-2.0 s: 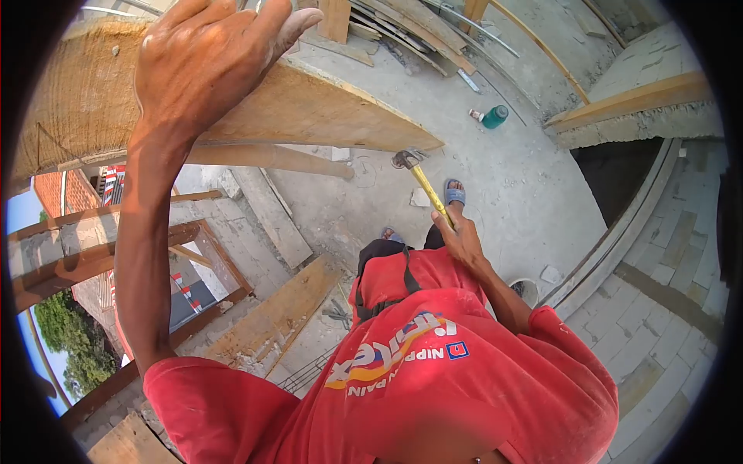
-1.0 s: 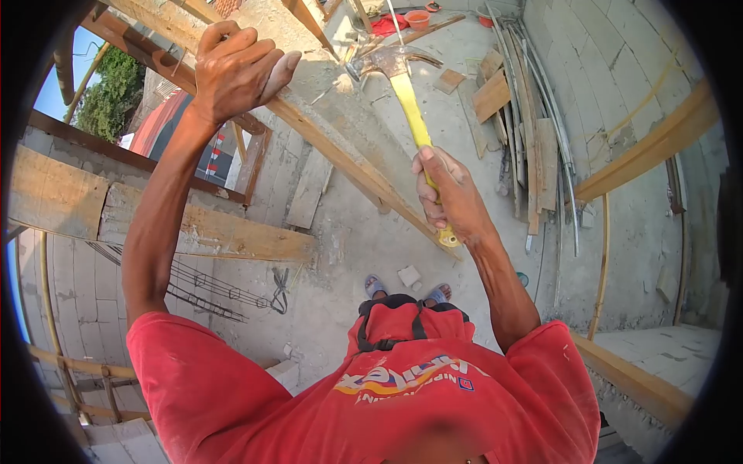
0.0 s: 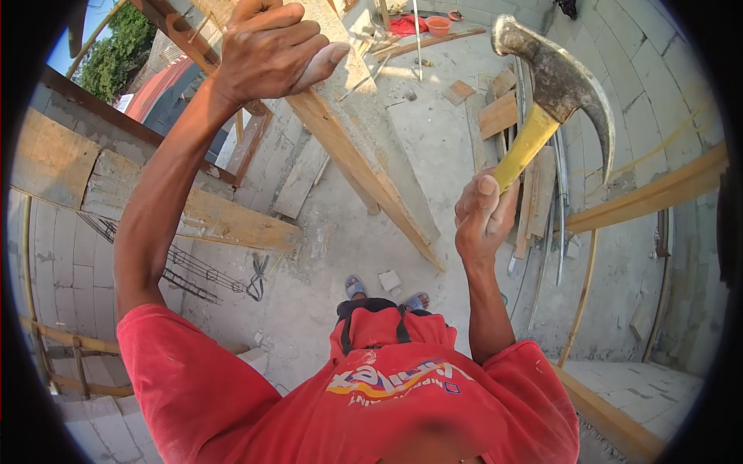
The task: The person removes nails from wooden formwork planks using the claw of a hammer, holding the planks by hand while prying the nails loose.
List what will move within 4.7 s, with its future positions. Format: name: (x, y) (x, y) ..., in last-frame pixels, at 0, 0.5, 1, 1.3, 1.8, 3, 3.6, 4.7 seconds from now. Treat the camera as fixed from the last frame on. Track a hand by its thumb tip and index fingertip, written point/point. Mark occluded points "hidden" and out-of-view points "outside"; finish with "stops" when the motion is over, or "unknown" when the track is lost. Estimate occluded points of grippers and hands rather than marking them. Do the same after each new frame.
yellow-handled claw hammer: (528, 139) (490, 148) (477, 135) (432, 143) (428, 139) (440, 127) (426, 124) (343, 256)
L-shaped wooden formwork of joined planks: (354, 145) (352, 141) (356, 143) (356, 143) (358, 147) (359, 145) (362, 141) (296, 130)
left hand: (340, 44)/(311, 44) (342, 45)/(313, 45) (339, 45)/(314, 43) (341, 48)/(315, 45) (335, 49)/(309, 48) (338, 46)/(307, 48) (341, 44)/(315, 45) (359, 54)/(323, 46)
right hand: (479, 173)/(472, 180) (468, 189)/(444, 200) (476, 161)/(459, 186) (447, 177)/(442, 206) (449, 155)/(446, 182) (456, 149)/(454, 177) (453, 136)/(453, 166) (338, 279)/(338, 277)

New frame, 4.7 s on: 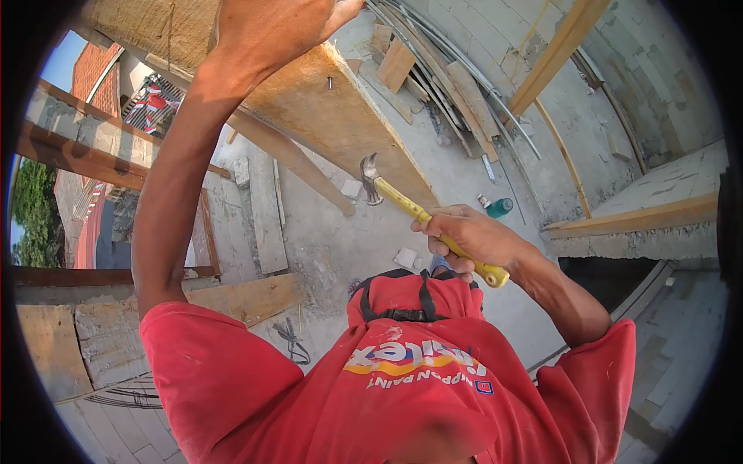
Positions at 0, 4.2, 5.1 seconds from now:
yellow-handled claw hammer: (412, 209) hidden (373, 271)
L-shaped wooden formwork of joined planks: (308, 102) hidden (252, 101)

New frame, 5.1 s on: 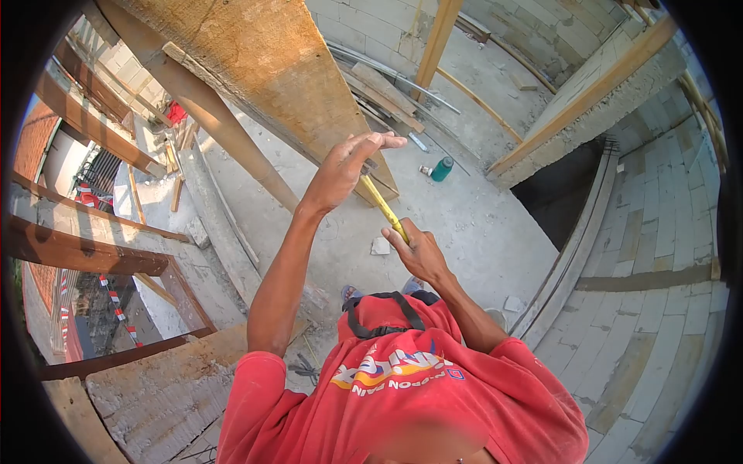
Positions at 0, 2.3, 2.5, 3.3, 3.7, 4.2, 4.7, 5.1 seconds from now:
yellow-handled claw hammer: (384, 206) hidden (431, 219) (437, 112) (364, 47) (348, 58) (328, 79) (331, 78)
L-shaped wooden formwork of joined planks: (273, 70) hidden (313, 121) (279, 117) (266, 108) (265, 100) (260, 108) (272, 107)

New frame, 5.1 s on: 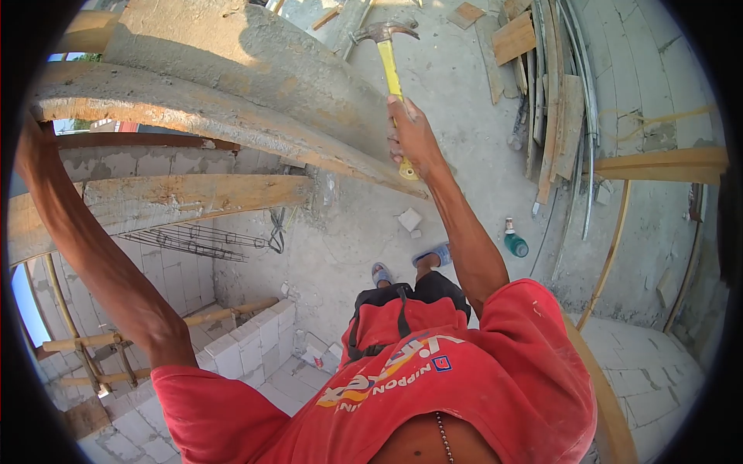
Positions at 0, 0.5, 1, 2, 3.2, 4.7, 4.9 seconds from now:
yellow-handled claw hammer: (392, 79) (426, 60) (419, 71) (349, 449) (87, 357) (539, 440) outside
L-shaped wooden formwork of joined planks: (238, 99) (237, 93) (151, 94) (160, 239) (131, 312) (226, 346) (216, 366)
right hand: (402, 91)/(402, 112) (402, 86)/(393, 101) (397, 105)/(405, 112) (318, 433)/(314, 391) (148, 397)/(176, 362) (476, 443)/(475, 389) outside/(462, 432)

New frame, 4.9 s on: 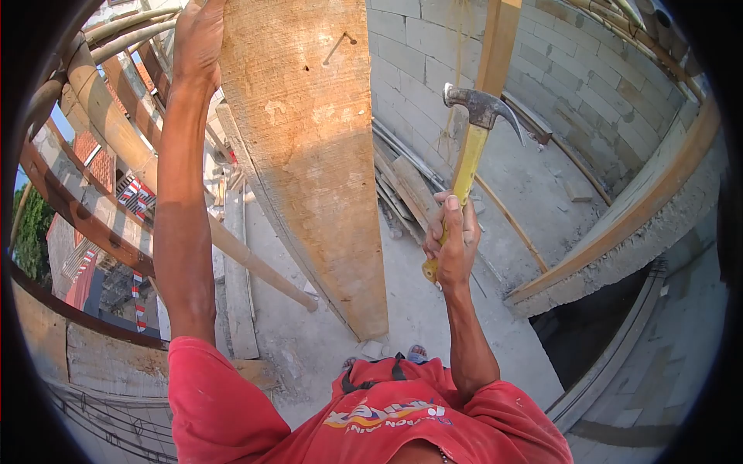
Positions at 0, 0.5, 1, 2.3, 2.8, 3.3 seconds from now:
yellow-handled claw hammer: (466, 168) (457, 289) (489, 309) (375, 77) (406, 255) hidden
L-shaped wooden formwork of joined planks: (313, 162) (298, 152) (264, 113) (251, 152) (264, 168) hidden
right hand: (456, 199)/(435, 199) (415, 308)/(414, 312) (443, 328)/(435, 332) (393, 80)/(486, 109) (403, 296)/(426, 312) unknown

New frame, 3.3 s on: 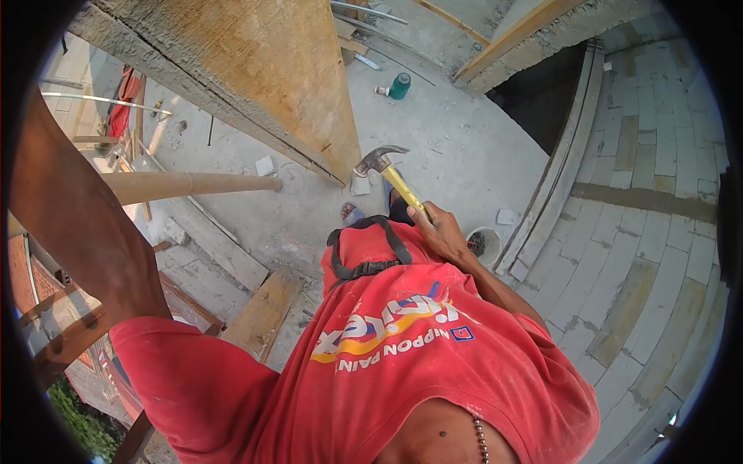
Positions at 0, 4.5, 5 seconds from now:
yellow-handled claw hammer: hidden (382, 192) (343, 257)
L-shaped wooden formwork of joined planks: hidden (280, 154) (285, 174)

